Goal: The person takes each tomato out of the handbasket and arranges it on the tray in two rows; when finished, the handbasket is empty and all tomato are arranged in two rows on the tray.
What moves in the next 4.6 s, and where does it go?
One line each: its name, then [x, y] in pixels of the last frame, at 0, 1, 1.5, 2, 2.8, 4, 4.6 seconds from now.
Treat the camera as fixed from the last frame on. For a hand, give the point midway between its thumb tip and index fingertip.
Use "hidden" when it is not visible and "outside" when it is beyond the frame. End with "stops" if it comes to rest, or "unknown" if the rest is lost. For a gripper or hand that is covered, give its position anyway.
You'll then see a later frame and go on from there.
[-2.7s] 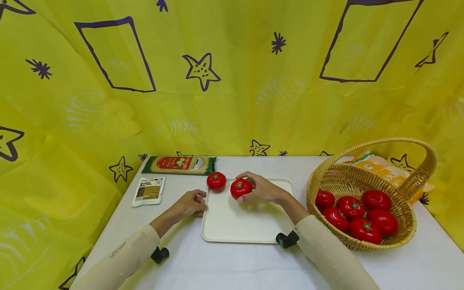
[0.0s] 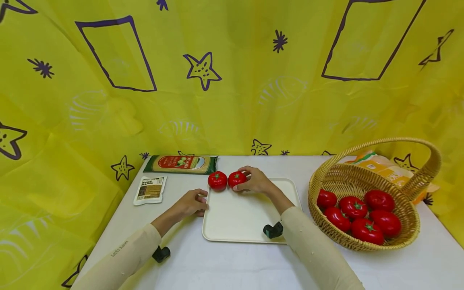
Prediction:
right hand: [239, 180] [242, 178] [244, 176] [245, 180] [266, 201] [335, 207] [335, 183]

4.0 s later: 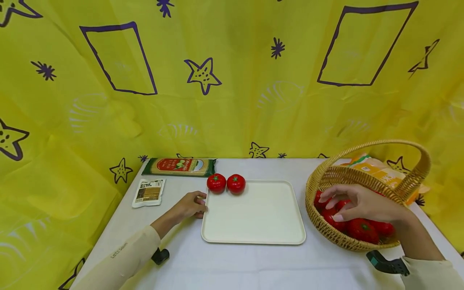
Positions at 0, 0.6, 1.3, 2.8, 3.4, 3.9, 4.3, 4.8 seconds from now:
red tomato: [319, 199] [319, 199] [319, 199] [323, 201] [326, 194] [330, 188] [332, 188] [334, 190]
right hand: [332, 207] [331, 184] [326, 190] [323, 198] [325, 191] [331, 185] [333, 184] [337, 187]

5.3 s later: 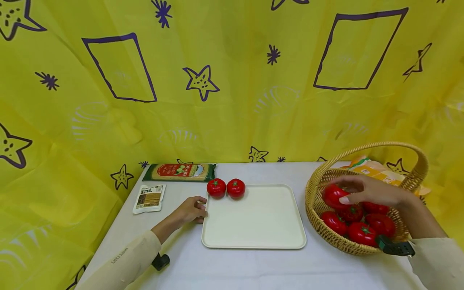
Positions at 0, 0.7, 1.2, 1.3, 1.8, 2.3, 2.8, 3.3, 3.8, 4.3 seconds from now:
red tomato: [336, 197] [337, 213] [328, 219] [325, 220] [311, 224] [297, 222] [284, 215] [270, 204] [265, 196] [262, 191]
right hand: [339, 192] [339, 206] [328, 213] [326, 215] [312, 223] [296, 220] [282, 215] [269, 205] [263, 194] [261, 190]

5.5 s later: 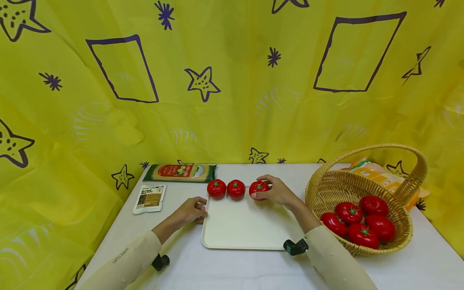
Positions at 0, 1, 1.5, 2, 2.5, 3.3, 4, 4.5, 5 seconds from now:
right hand: [259, 187] [259, 187] [259, 186] [259, 185] [259, 185] [262, 179] [258, 189] [276, 206] [310, 222]

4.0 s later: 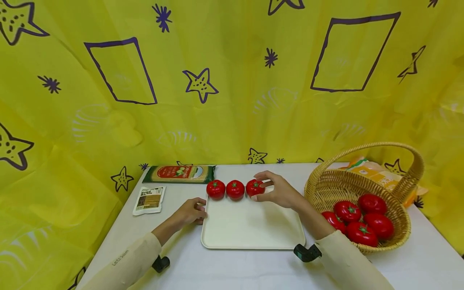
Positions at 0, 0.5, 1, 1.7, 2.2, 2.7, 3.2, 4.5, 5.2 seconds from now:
red tomato: [347, 212] [347, 212] [347, 212] [347, 212] [347, 212] [347, 212] [348, 212] [341, 204] [339, 200]
right hand: [257, 188] [275, 206] [309, 221] [334, 193] [338, 192] [343, 199] [344, 208] [340, 204] [337, 200]

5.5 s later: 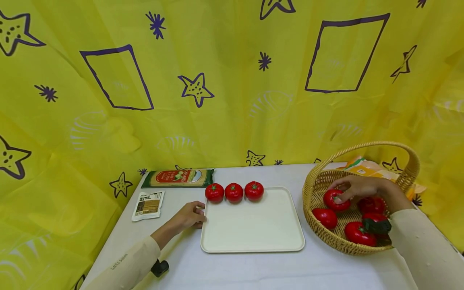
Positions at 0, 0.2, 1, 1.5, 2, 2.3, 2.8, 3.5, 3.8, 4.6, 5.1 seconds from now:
red tomato: [336, 200] [337, 200] [340, 201] [341, 206] [342, 213] [339, 221] [332, 232] [312, 235] [309, 234] [290, 225] [280, 216]
right hand: [336, 198] [337, 196] [340, 198] [340, 202] [340, 208] [336, 215] [327, 225] [310, 232] [308, 236] [288, 226] [278, 215]

